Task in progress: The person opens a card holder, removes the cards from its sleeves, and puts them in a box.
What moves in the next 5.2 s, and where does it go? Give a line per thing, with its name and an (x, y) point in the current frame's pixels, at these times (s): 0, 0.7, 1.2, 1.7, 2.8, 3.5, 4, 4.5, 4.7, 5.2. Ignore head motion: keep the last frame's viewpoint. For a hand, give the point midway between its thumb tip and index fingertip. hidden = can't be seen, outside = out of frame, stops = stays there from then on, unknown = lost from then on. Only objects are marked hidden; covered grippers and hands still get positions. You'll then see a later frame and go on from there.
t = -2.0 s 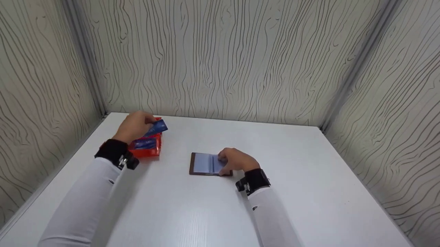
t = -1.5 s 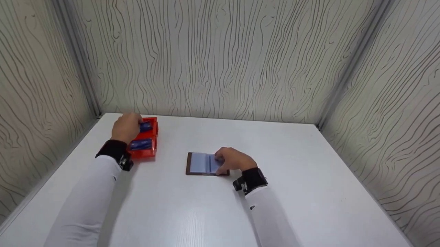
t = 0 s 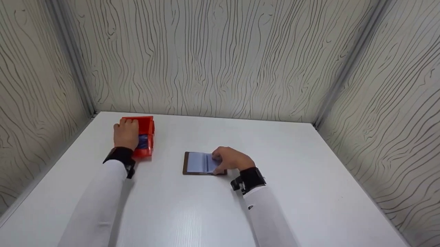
left hand: (141, 132) (169, 141) (208, 167) (205, 173) (205, 173) (205, 170) (199, 162) (198, 160) (197, 160) (194, 154)
right hand: (218, 171) (219, 171) (219, 172) (220, 171) (216, 171) (221, 159) (222, 163) (220, 166) (218, 166) (208, 169)

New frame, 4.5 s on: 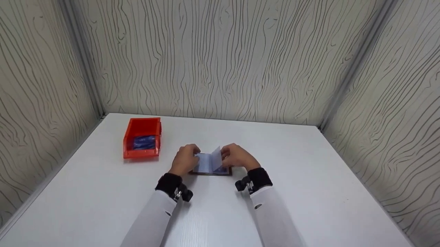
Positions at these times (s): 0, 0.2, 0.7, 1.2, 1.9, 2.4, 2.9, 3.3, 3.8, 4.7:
left hand: (204, 161) (203, 161) (200, 155) (203, 158) (205, 159) (203, 160) (208, 160) (218, 166) (214, 166) (212, 165)
right hand: (225, 166) (224, 166) (214, 170) (212, 174) (212, 174) (212, 173) (225, 165) (227, 170) (227, 170) (221, 170)

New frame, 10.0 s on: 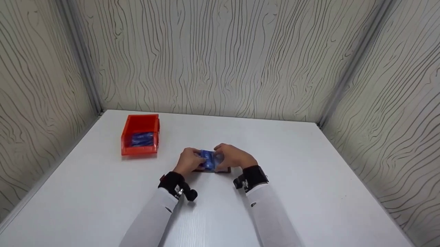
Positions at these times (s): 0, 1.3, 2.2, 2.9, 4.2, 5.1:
blue card: (207, 160) (199, 158) (192, 152) (176, 140) (146, 138) (143, 138)
left hand: (209, 162) (201, 160) (195, 154) (178, 141) (149, 141) (145, 139)

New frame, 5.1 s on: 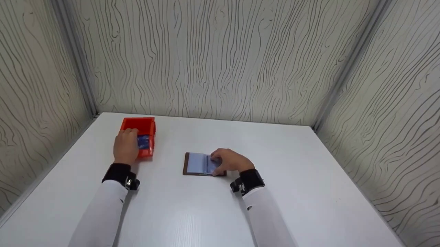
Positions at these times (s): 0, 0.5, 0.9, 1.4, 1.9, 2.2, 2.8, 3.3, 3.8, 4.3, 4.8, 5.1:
left hand: (141, 142) (159, 126) (198, 146) (209, 169) (206, 172) (206, 172) (206, 172) (206, 172) (206, 172) (207, 169) (204, 162) (201, 157)
right hand: (217, 173) (217, 172) (217, 172) (218, 172) (218, 173) (219, 171) (220, 172) (219, 171) (220, 162) (221, 165) (217, 166) (212, 166)

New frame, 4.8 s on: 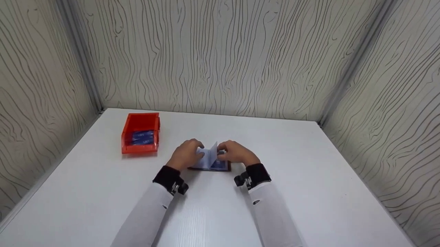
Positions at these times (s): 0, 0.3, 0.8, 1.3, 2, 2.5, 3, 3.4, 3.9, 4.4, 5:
right hand: (221, 161) (216, 161) (212, 168) (211, 168) (214, 166) (225, 165) (225, 166) (225, 166) (225, 166) stops

